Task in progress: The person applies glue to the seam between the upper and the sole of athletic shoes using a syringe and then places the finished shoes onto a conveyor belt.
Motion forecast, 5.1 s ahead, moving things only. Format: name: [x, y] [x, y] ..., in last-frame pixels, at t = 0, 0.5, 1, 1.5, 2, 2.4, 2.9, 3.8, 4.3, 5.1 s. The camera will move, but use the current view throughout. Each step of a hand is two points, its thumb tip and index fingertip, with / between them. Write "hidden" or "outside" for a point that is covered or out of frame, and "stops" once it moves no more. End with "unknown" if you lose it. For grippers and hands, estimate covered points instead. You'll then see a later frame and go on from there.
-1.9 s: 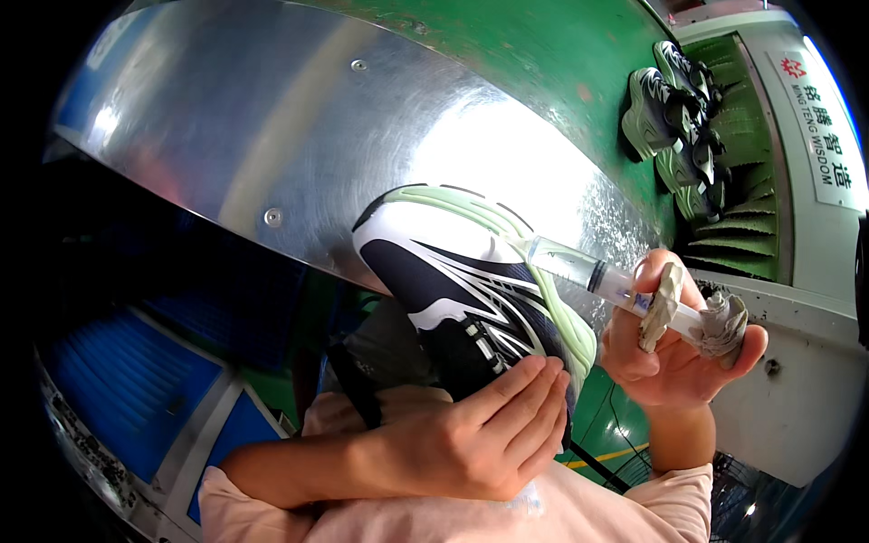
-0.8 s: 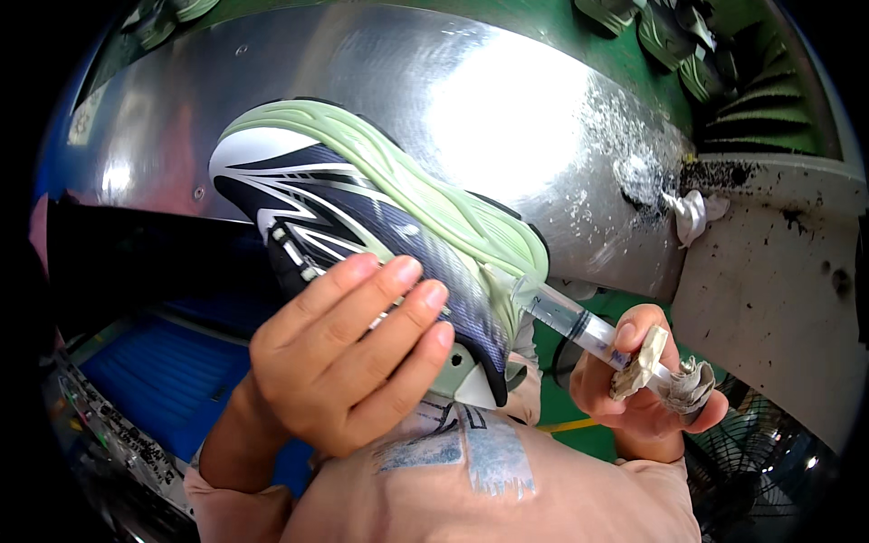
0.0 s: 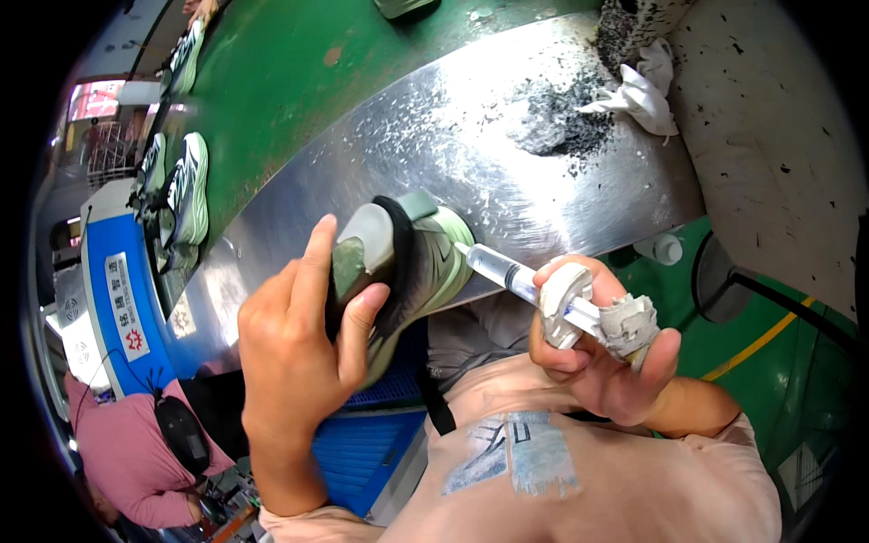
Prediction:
glue syringe with taped grip: [540, 289] [487, 351] [270, 269] [333, 363] [512, 360] [545, 376] [508, 380] [585, 259] [508, 157] [464, 183]
navy and white sneaker with green sole: [401, 271] [408, 295] [326, 347] [339, 364] [356, 360] [361, 339] [362, 316] [361, 273] [373, 287] [368, 287]
left hand: [373, 291]/[329, 221] [354, 234]/[327, 219] [307, 367]/[300, 363] [330, 416]/[320, 414] [320, 402]/[302, 402] [336, 382]/[283, 378] [318, 359]/[266, 322] [316, 310]/[279, 245] [365, 350]/[302, 313] [366, 354]/[295, 316]
right hand: [702, 339]/[522, 273] [611, 476]/[491, 329] [233, 171]/[264, 275] [153, 417]/[315, 350] [782, 408]/[485, 361] [758, 472]/[536, 363] outside/[522, 369] [587, 457]/[608, 207] [496, 242]/[494, 138] [489, 237]/[423, 194]

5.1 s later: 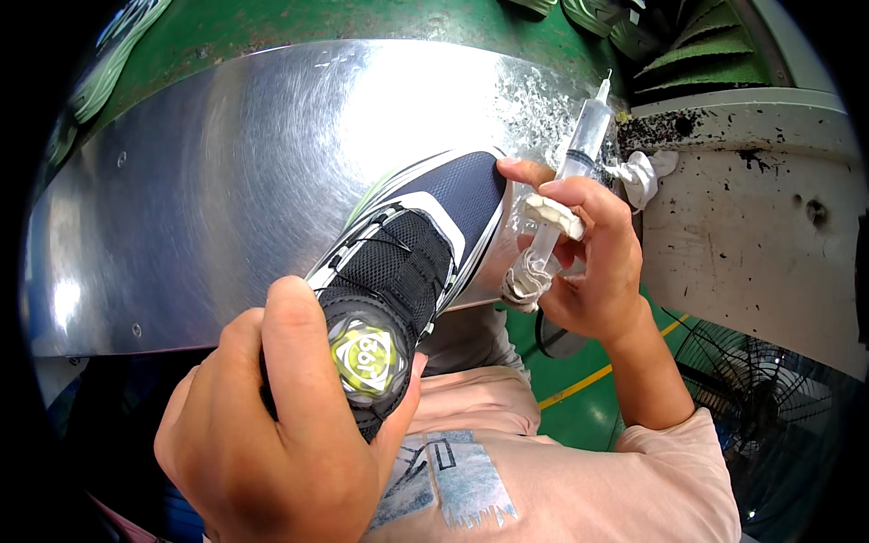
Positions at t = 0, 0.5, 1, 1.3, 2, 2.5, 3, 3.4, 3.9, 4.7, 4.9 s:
glue syringe with taped grip: [566, 190] [618, 194] [569, 221] [551, 226] [560, 219] [574, 198] [578, 206] [588, 202] [489, 136] stops
navy and white sneaker with green sole: [401, 265] [381, 246] outside outside outside stops
navy and white sneaker with green sole: [115, 57] [115, 57] [115, 57] [115, 57] [135, 42] [254, 187] [263, 192] [258, 219] [262, 306] [260, 312] [250, 317]
left hand: [369, 367]/[291, 289] [326, 347]/[254, 249] outside outside unknown
right hand: [530, 244]/[549, 183] [544, 254]/[612, 181] [526, 297]/[566, 209] [511, 287]/[549, 206] [515, 281]/[559, 204] [518, 270]/[567, 185] [524, 274]/[567, 188] [528, 279]/[580, 184] [430, 192]/[484, 99] stops

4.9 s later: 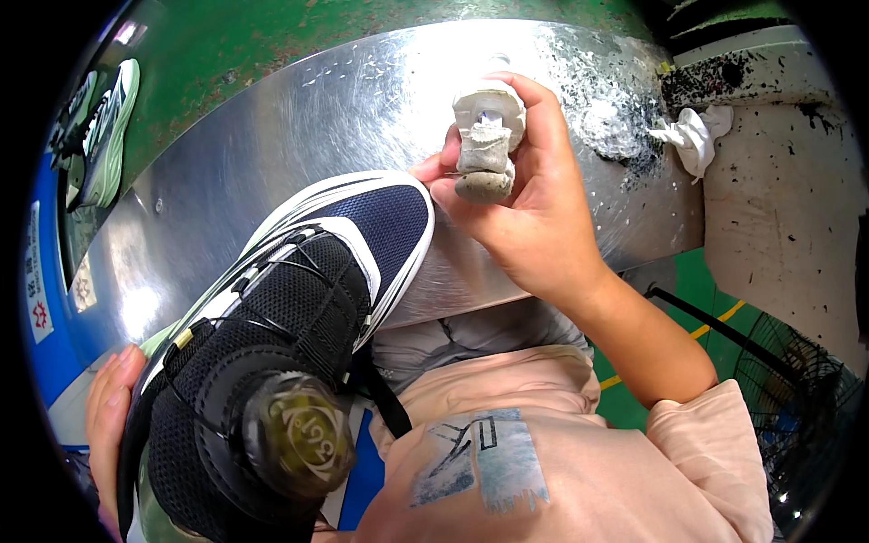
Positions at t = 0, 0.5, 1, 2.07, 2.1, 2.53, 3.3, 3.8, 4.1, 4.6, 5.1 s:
glue syringe with taped grip: [489, 119] [615, 161] [611, 170] [605, 173] [604, 173] [595, 187] [621, 241] [158, 283] [134, 279] [133, 299] [268, 330]
navy and white sneaker with green sole: [282, 333] [295, 269] [288, 266] [279, 254] [279, 254] [284, 228] [274, 330] [315, 318] [317, 306] [340, 295] [331, 300]
left hand: [202, 432]/[139, 353] [191, 403]/[169, 335] [198, 390]/[181, 317] [158, 364]/[159, 297] [159, 366]/[160, 298] [309, 390]/[257, 338] [397, 372]/[375, 340] [402, 426]/[403, 421] [412, 443]/[412, 425] [421, 452]/[418, 426] [409, 442]/[413, 428]
right hand: [431, 189]/[473, 82] [546, 270]/[604, 129] [546, 260]/[603, 142] [547, 259]/[599, 143] [546, 259]/[599, 143] [542, 283]/[584, 171] [602, 327]/[612, 218] unknown

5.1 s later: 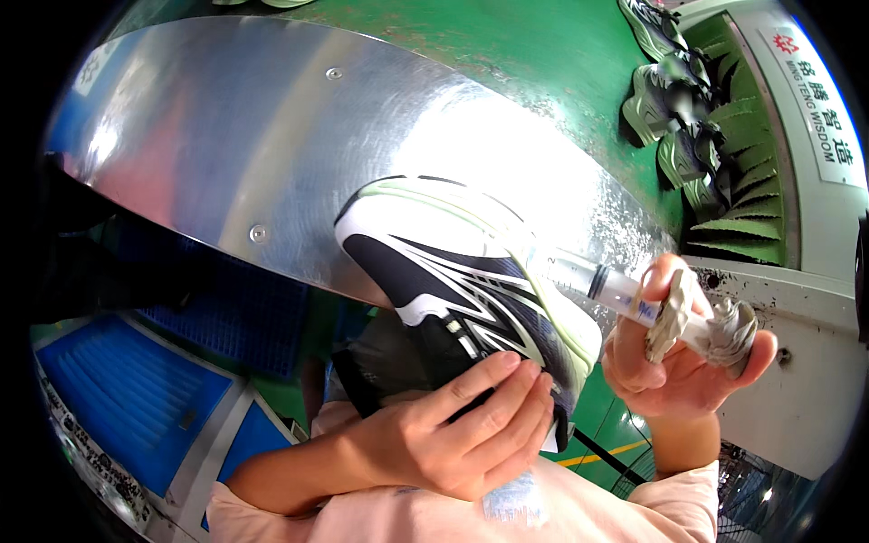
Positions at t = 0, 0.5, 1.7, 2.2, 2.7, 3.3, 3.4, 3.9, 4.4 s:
glue syringe with taped grip: [629, 296] [632, 357] [642, 369] [654, 367] [648, 398] [625, 294] [612, 261] [603, 349] [644, 399]
navy and white sneaker with green sole: [468, 292] [471, 301] [619, 319] [629, 333] [669, 375] [613, 361] [578, 361] [432, 337] [453, 349]
left hand: [518, 421]/[534, 407] [514, 410]/[529, 403] [562, 331]/[601, 265] [614, 309]/[611, 306] [631, 289]/[595, 295] [545, 377]/[592, 322] [496, 363]/[535, 340] [435, 415]/[454, 412] [411, 414]/[415, 411]
right hand: [803, 344]/[632, 285] [751, 405]/[634, 350] [689, 403]/[615, 351] [692, 412]/[622, 348] [673, 459]/[618, 372] [678, 291]/[639, 284] [690, 246]/[624, 251] [779, 352]/[606, 342] [760, 433]/[651, 396]

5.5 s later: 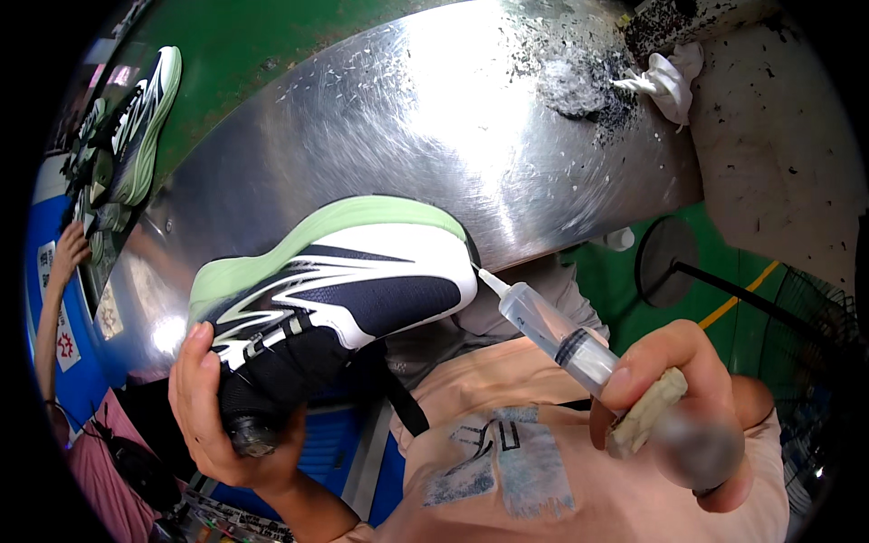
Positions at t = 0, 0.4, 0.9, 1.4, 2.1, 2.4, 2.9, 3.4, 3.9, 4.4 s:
glue syringe with taped grip: [597, 369] [563, 296] [564, 298] [647, 135] [605, 167] [592, 161] [556, 143] [552, 156] [658, 123] [124, 276]
navy and white sneaker with green sole: [326, 299] [318, 241] [303, 217] outside outside stops
navy and white sneaker with green sole: [147, 126] [147, 126] [147, 126] [147, 126] [144, 127] [164, 95] [181, 123] [211, 270] [253, 266] [280, 319]
left hand: [295, 369]/[201, 344] [255, 304]/[201, 204] [226, 243]/[203, 159] outside [135, 142]/[110, 181] [142, 132]/[127, 146] [154, 172]/[147, 170] [306, 360]/[227, 316] [286, 341]/[249, 258] [352, 409]/[354, 389]
right hand: [754, 512]/[599, 363] [702, 492]/[571, 297] [646, 510]/[569, 303] [641, 188]/[645, 144] [599, 294]/[585, 175] [531, 248]/[560, 149] [517, 218]/[538, 130] [525, 226]/[537, 130] [723, 147]/[635, 111] unknown

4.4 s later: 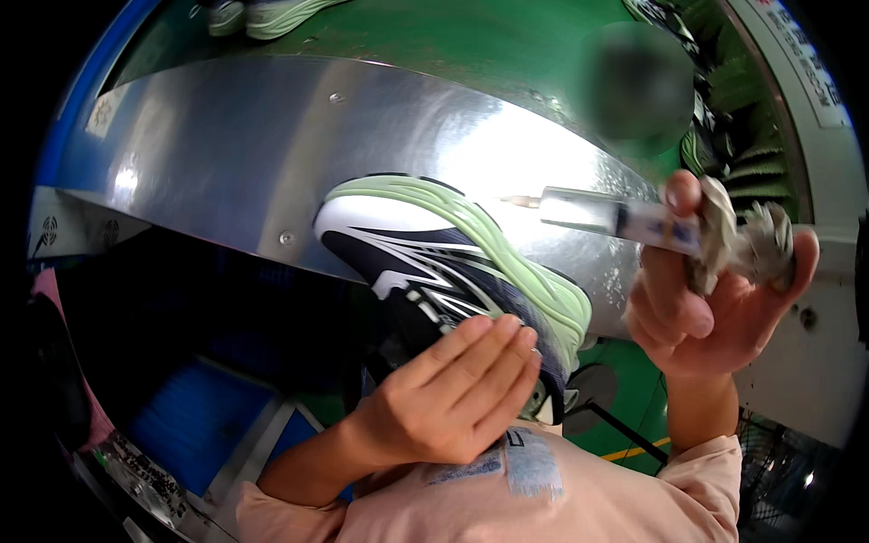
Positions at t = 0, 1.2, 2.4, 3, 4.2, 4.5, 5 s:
glue syringe with taped grip: [654, 227] [577, 266] [630, 363] [653, 329] [635, 312] [576, 233] [574, 329]
navy and white sneaker with green sole: [455, 278] [446, 276] [501, 298] [562, 277] [588, 301] [467, 305] [432, 313]
left hand: [504, 377]/[522, 360] [509, 398]/[519, 372] [508, 364]/[521, 333] [557, 283]/[606, 221] [602, 327]/[641, 266] [453, 348]/[478, 350] [437, 392]/[444, 390]
right hand: [812, 231]/[664, 190] [798, 302]/[573, 252] [720, 390]/[628, 358] [697, 360]/[625, 316] [678, 317]/[643, 300] [667, 173]/[575, 216] [779, 311]/[574, 316]

